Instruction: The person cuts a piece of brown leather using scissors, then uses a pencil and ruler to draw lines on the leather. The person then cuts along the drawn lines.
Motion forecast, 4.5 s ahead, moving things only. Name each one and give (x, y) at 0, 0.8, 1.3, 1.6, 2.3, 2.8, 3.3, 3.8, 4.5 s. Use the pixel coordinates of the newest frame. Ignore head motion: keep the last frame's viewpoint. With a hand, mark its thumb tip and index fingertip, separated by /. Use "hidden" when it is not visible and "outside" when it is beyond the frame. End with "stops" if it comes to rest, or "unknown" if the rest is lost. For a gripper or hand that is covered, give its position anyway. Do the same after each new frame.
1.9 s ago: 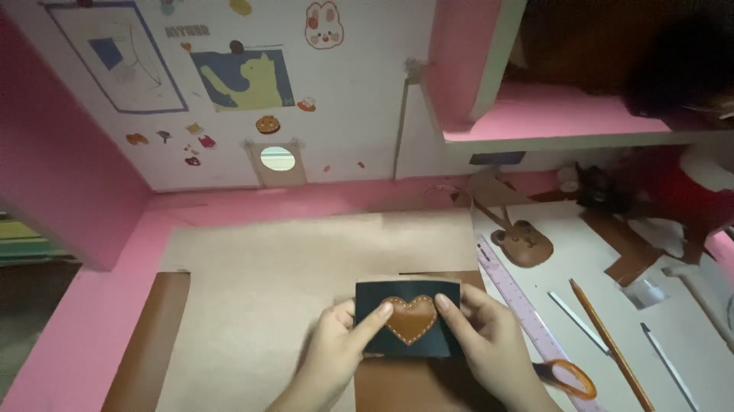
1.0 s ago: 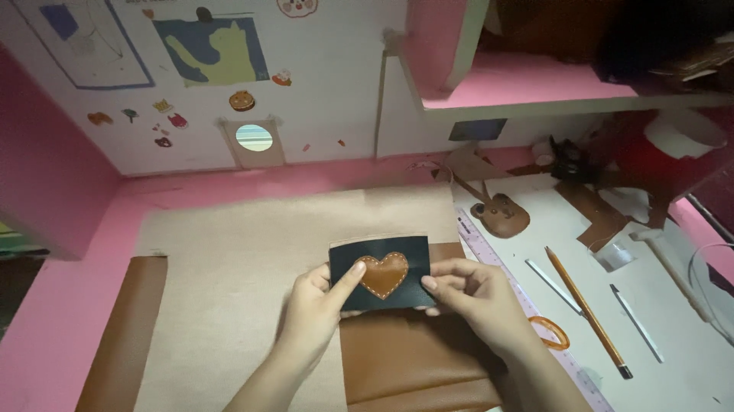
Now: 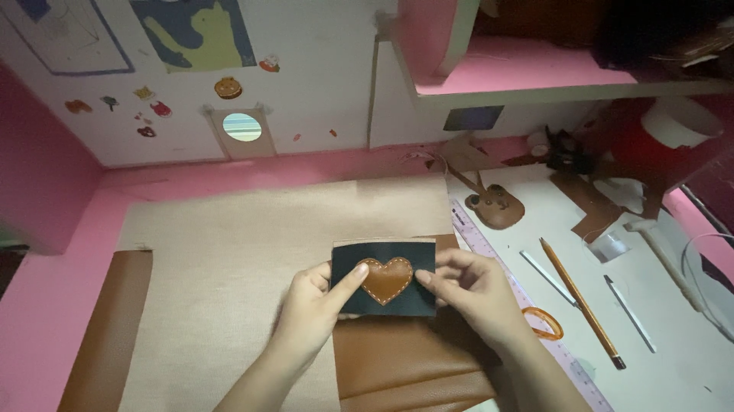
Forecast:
black leather piece with brown heart: (384, 279) (384, 278) (383, 278) (376, 275) (357, 285) (343, 284) (339, 289) stops
small brown leather rectangle with beige back: hidden hidden (385, 270) (380, 265) (362, 270) (350, 270) (343, 272) stops
scissors with orange and black handles: (530, 320) (530, 320) (530, 320) (530, 320) (530, 320) (499, 318) (535, 314) (415, 366) (420, 372)
left hand: (364, 267)/(374, 269) (363, 266)/(372, 268) (342, 263)/(369, 261) (389, 302)/(382, 276) (387, 290)/(367, 263) (377, 290)/(350, 260) (374, 293)/(353, 269) (378, 291)/(351, 267) (378, 295)/(343, 265)
right hand: (420, 276)/(428, 275) (423, 269)/(427, 280) (421, 272)/(422, 281) (419, 273)/(417, 281) (406, 287)/(407, 281) (529, 364)/(533, 315) (554, 375)/(570, 357) (412, 392)/(398, 389) (416, 409)/(409, 402)

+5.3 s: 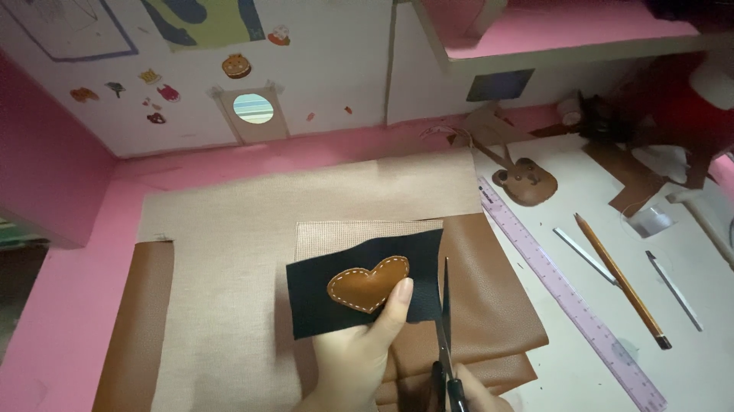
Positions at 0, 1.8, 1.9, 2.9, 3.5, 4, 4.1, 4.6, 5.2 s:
black leather piece with brown heart: (366, 285) (350, 272) (341, 263) (317, 251) (341, 256) (358, 260) (362, 263) (422, 297) (422, 284)
small brown leather rectangle with beige back: (369, 267) (355, 259) (347, 253) (319, 244) (345, 246) (364, 247) (368, 251) (427, 293) (426, 281)
scissors with orange and black handles: (445, 355) hidden (509, 324) (527, 334) stops
left hand: (407, 284)/(378, 260) (388, 276)/(344, 238) (378, 269)/(324, 229) (353, 252)/(305, 223) unknown

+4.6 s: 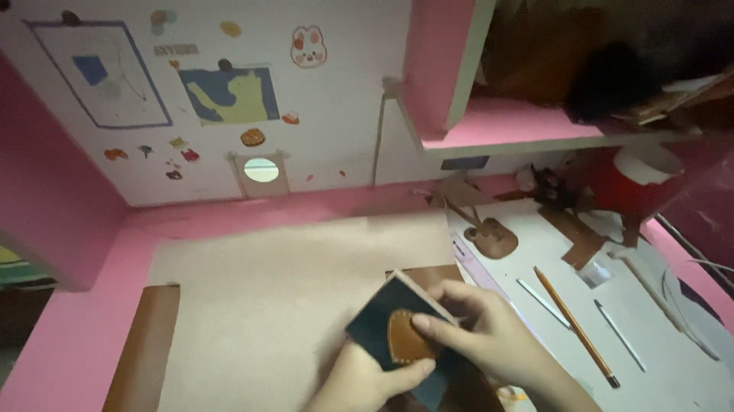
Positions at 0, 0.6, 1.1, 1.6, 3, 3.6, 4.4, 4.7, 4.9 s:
black leather piece with brown heart: (406, 338) (406, 327) (416, 329) (562, 283) (536, 306) stops
small brown leather rectangle with beige back: (411, 332) (409, 323) (412, 322) (394, 317) (368, 357) (399, 367) (346, 304) (324, 331) (300, 388)
scissors with orange and black handles: (475, 342) (475, 342) (475, 342) (475, 342) (475, 342) (468, 345) (492, 327) (471, 313) (450, 313)
large leather sheet with beige back: (303, 318) (303, 318) (303, 318) (303, 318) (303, 318) (303, 318) (303, 318) (303, 318) (283, 316)
left hand: (432, 362)/(426, 317) (388, 310)/(407, 319) (392, 315)/(372, 332) (379, 306)/(384, 296) (347, 361)/(349, 335) (388, 361)/(375, 306) (352, 314)/(350, 280) (331, 361)/(344, 320) outside/(322, 370)
right hand: (415, 321)/(419, 322) (428, 319)/(423, 325) (438, 302)/(435, 297) (587, 270)/(599, 256) (446, 365)/(442, 358) (492, 393)/(496, 352) (515, 370)/(509, 356) (474, 348)/(480, 348) (457, 342)/(472, 345)

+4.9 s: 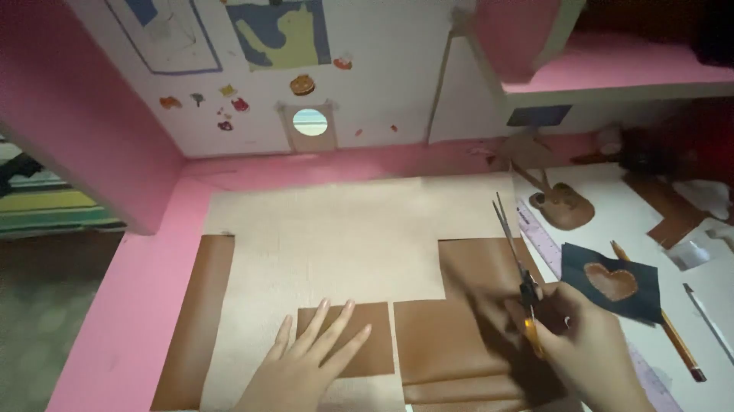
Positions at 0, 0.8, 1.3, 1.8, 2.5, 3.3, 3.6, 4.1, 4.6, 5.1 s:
small brown leather rectangle with beige back: (345, 340) (364, 326) (363, 332) (369, 309) (352, 338) (364, 313) (363, 307) (369, 313) stops
scissors with orange and black handles: (525, 280) (463, 271) (452, 270) (456, 268) (449, 263) (421, 225) stops
large leather sheet with beige back: (344, 270) (337, 268) (337, 265) (340, 256) (332, 270) (348, 255) (353, 252) stops
left hand: (332, 375)/(368, 325) (385, 376)/(386, 316) (394, 387)/(395, 329) (405, 367)/(398, 306) (382, 355)/(397, 318) (396, 334)/(404, 289) (396, 333)/(400, 294) (400, 352)/(405, 303) (413, 364)/(409, 301) (413, 368)/(410, 305)
right hand: (513, 311)/(529, 315) (473, 309)/(484, 291) (475, 309)/(481, 290) (475, 306)/(483, 285) (454, 294)/(470, 276) (446, 252)/(447, 226) stops

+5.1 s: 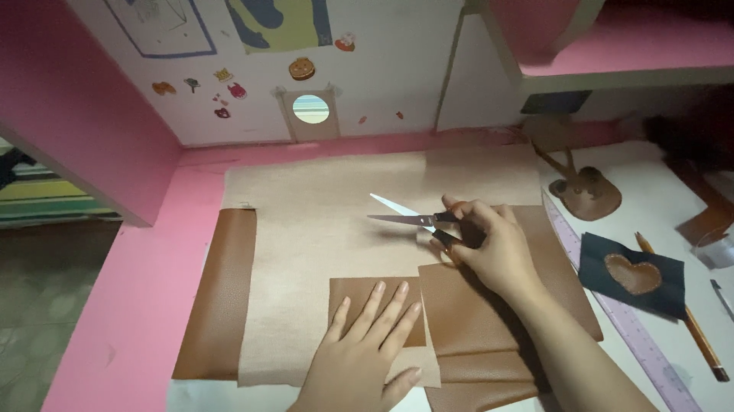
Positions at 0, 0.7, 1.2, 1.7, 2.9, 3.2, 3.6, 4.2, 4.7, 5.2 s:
small brown leather rectangle with beige back: (376, 311) (376, 317) (377, 317) (377, 317) (373, 327) (375, 332) stops
scissors with orange and black handles: (425, 221) (426, 219) (429, 219) (428, 220) (492, 255) (484, 258) (487, 258) (485, 261) (480, 260) (478, 262)
left hand: (420, 371)/(417, 305) (420, 375)/(417, 309) (430, 385)/(418, 307) (436, 392)/(419, 307) (426, 388)/(413, 318) (427, 390)/(416, 322) (421, 383)/(415, 323) (377, 335)/(395, 323) (365, 363)/(420, 340) (403, 392)/(417, 343)
right hand: (456, 251)/(456, 222) (449, 246)/(455, 222) (445, 244)/(458, 224) (450, 248)/(455, 221) (508, 302)/(528, 282) (506, 304)/(525, 283) (507, 304)/(526, 286) (505, 305)/(523, 285) (502, 308)/(523, 289) (501, 310)/(524, 291)

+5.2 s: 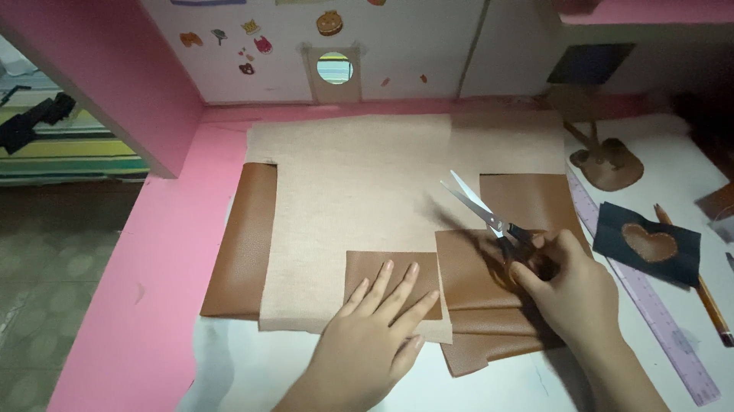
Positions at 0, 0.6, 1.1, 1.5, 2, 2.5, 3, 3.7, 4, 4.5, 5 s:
small brown leather rectangle with beige back: (392, 285) (394, 287) (392, 272) (396, 255) (396, 267) stops
scissors with orange and black handles: (497, 224) (407, 202) (403, 178) (405, 161) (402, 162) (402, 162) (402, 164) (410, 235) (410, 235) (410, 234) (511, 176)
large leather sheet with beige back: (377, 211) (377, 211) (379, 201) (380, 190) (376, 199) stops
left hand: (420, 338)/(435, 294) (410, 343)/(433, 294) (407, 320)/(430, 281) (423, 308)/(434, 263) (405, 285)/(426, 271) (404, 288)/(428, 261) (405, 287)/(430, 261) (403, 288)/(428, 262) (453, 345)/(425, 277) (460, 363)/(436, 278) (455, 342)/(435, 284)
right hand: (517, 270)/(541, 254) (419, 233)/(439, 195) (423, 205)/(439, 172) (429, 191)/(440, 161) (406, 204)/(436, 161) (407, 203)/(436, 161) (413, 198)/(435, 162) (442, 255)/(444, 228) (437, 248)/(446, 230) (444, 252)/(446, 227) (487, 199)/(480, 189)

